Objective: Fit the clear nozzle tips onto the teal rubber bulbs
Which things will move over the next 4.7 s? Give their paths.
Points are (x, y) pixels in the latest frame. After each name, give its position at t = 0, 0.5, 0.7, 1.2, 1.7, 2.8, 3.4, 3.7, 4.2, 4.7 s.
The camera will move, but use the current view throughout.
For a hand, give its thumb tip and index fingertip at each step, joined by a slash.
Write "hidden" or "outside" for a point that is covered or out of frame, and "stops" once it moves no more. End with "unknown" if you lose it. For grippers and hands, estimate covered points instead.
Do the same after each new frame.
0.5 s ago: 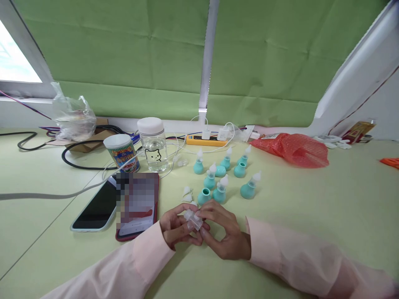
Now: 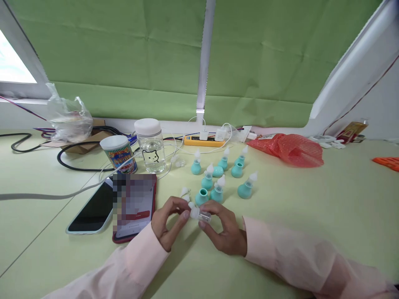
clear plastic nozzle tube: (200, 215) (206, 218) (213, 214) (201, 220) (202, 219) (199, 223) (201, 242) (211, 265) (190, 221) (191, 222)
teal rubber bulb: (201, 197) (201, 197) (191, 201) (181, 226) (179, 224) (182, 228) (182, 253) (192, 268) (168, 231) (169, 233)
white cone nozzle tip: hidden hidden hidden hidden hidden hidden hidden (175, 224) (193, 210) (202, 216)
left hand: (190, 213)/(190, 207) (198, 217)/(207, 203) (195, 212)/(199, 209) (196, 232)/(194, 216) (197, 230)/(192, 219) (194, 230)/(194, 219) (195, 248)/(201, 236) (199, 275)/(205, 266) (186, 231)/(183, 220) (187, 231)/(187, 221)
right hand: (203, 225)/(201, 215) (210, 227)/(208, 216) (218, 222)/(214, 211) (203, 229)/(197, 217) (203, 227)/(200, 215) (199, 232)/(196, 221) (201, 239)/(192, 230) (187, 222)/(177, 208) (197, 216)/(188, 205) (207, 221)/(197, 219)

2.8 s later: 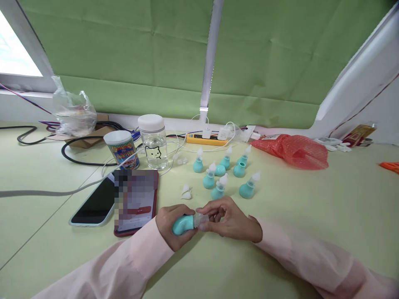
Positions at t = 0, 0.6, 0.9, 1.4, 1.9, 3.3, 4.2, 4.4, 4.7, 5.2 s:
clear plastic nozzle tube: (200, 220) (201, 239) (211, 263) (191, 219) (192, 219) (189, 223) (213, 223) (250, 187) (248, 165) (235, 174)
teal rubber bulb: (183, 225) (182, 250) (193, 265) (169, 227) (170, 229) (170, 235) (200, 236) (239, 201) (243, 176) (233, 182)
white cone nozzle tip: hidden hidden (176, 220) (194, 207) (204, 214) (199, 218) (224, 216) (263, 174) (254, 157) (239, 168)
left hand: (195, 227)/(195, 216) (195, 245)/(202, 233) (199, 272)/(205, 263) (186, 228)/(184, 217) (188, 228)/(188, 218) (187, 231)/(187, 221) (183, 251)/(187, 219) (183, 237)/(193, 224) (187, 233)/(199, 214) (188, 238)/(196, 216)
right hand: (200, 230)/(196, 219) (202, 236)/(192, 227) (187, 219)/(178, 205) (198, 213)/(189, 202) (209, 219)/(198, 216) (202, 221)/(192, 219) (219, 223)/(219, 220) (247, 180)/(255, 183) (247, 160)/(262, 167) (235, 170)/(242, 169)

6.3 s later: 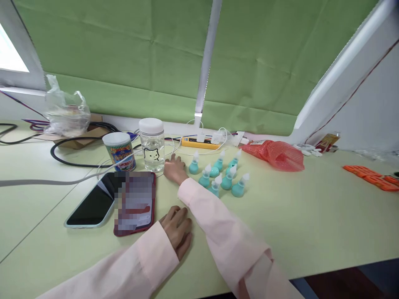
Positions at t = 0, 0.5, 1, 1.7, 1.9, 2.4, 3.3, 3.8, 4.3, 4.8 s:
clear plastic nozzle tube: hidden hidden hidden (185, 203) (184, 205) (183, 210) (186, 216) stops
teal bulb with clear nozzle: (215, 186) (215, 186) (215, 186) (216, 193) (223, 195) (232, 182) (228, 188) stops
left hand: (187, 232)/(192, 225) (185, 232)/(192, 225) (186, 230)/(190, 222) (176, 207)/(183, 203) (176, 209)/(186, 203) (185, 215)/(186, 206) (187, 223)/(189, 212) stops
right hand: (168, 169)/(168, 161) (172, 172)/(169, 164) (168, 186)/(163, 181) (193, 202)/(182, 200) (192, 199)/(183, 198) (197, 185)/(190, 187) (193, 216)/(193, 211) (195, 213)/(192, 215) (196, 214)/(193, 220) (195, 216)/(192, 222)

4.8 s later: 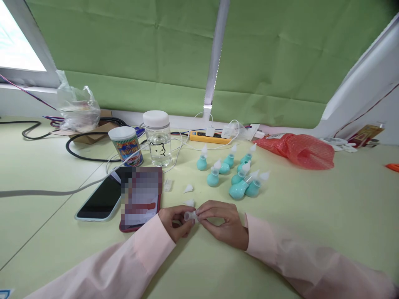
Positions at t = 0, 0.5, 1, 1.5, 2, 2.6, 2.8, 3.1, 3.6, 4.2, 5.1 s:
clear plastic nozzle tube: (191, 217) (190, 216) (190, 216) (190, 209) (190, 211) (192, 220) (192, 218) (190, 217) (192, 218) (188, 209) (193, 215)
teal rubber bulb: (241, 166) (241, 166) (241, 166) (241, 166) (241, 166) (241, 166) (241, 166) (241, 166) (241, 166) (247, 172) (212, 219)
left hand: (193, 221)/(195, 212) (193, 218)/(194, 211) (192, 218)/(188, 214) (190, 212)/(190, 201) (189, 212)/(192, 206) (192, 221)/(194, 218) (192, 219)/(193, 216) (191, 219)/(193, 215) (192, 222)/(196, 215) (192, 216)/(183, 212) (195, 217)/(195, 211)
right hand: (201, 218)/(198, 224) (201, 220)/(197, 223) (200, 226)/(197, 226) (201, 226)/(197, 207) (204, 211)/(201, 206) (189, 194)/(183, 184) (190, 196)/(184, 189) (235, 153)/(230, 152) (249, 166)/(243, 162) (251, 177)/(251, 169) (206, 221)/(201, 214)

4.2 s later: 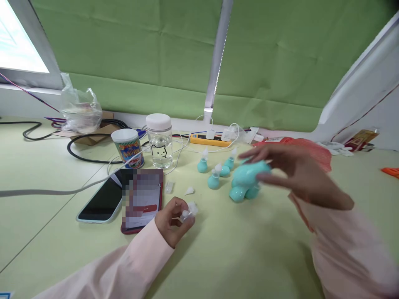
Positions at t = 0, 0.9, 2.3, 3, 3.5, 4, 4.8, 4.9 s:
clear plastic nozzle tube: (190, 211) (196, 217) (209, 208) (205, 216) (205, 222) (204, 224) (221, 184) (219, 184)
teal rubber bulb: (249, 174) (214, 221) (224, 213) (221, 220) (221, 224) (219, 227) (220, 196) (220, 193)
white cone nozzle tip: (192, 205) (192, 205) hidden (194, 214) (193, 220) (193, 221) (221, 174) (217, 176)
left hand: (194, 217)/(185, 214) (198, 219)/(197, 213) (192, 204)/(195, 203) (200, 223)/(199, 210) (200, 228)/(198, 221) (201, 232)/(195, 227) (184, 202)/(186, 187) (181, 201)/(182, 186)
right hand: (253, 180)/(253, 171) (208, 223)/(203, 216) (209, 218)/(213, 219) (211, 222)/(209, 217) (209, 229)/(208, 224) (206, 235)/(214, 236) (218, 189)/(219, 186) (217, 189)/(219, 186)

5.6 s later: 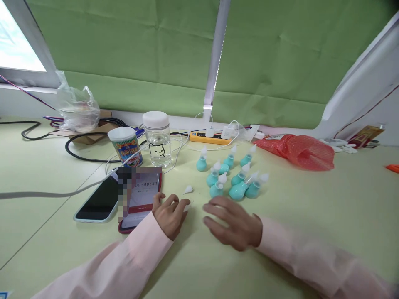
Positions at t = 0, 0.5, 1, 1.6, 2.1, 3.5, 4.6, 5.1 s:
clear plastic nozzle tube: (185, 208) (185, 207) (193, 207) (192, 216) (193, 216) (193, 215) (195, 222) (194, 225)
white cone nozzle tip: (188, 189) (188, 189) (191, 195) (180, 194) (170, 193) stops
left hand: (182, 206)/(188, 205) (181, 213)/(187, 214) (187, 210)/(192, 207) (191, 220)/(195, 213) (191, 222)/(193, 215) (196, 221)/(198, 211) (195, 227)/(200, 217) (195, 228)/(197, 221)
right hand: (211, 218)/(203, 219) (200, 211)/(192, 213) (202, 207)/(199, 209) (199, 212)/(193, 211) (205, 212)/(197, 211) (199, 210)/(193, 213) (196, 227)/(191, 220) (196, 225)/(192, 222)

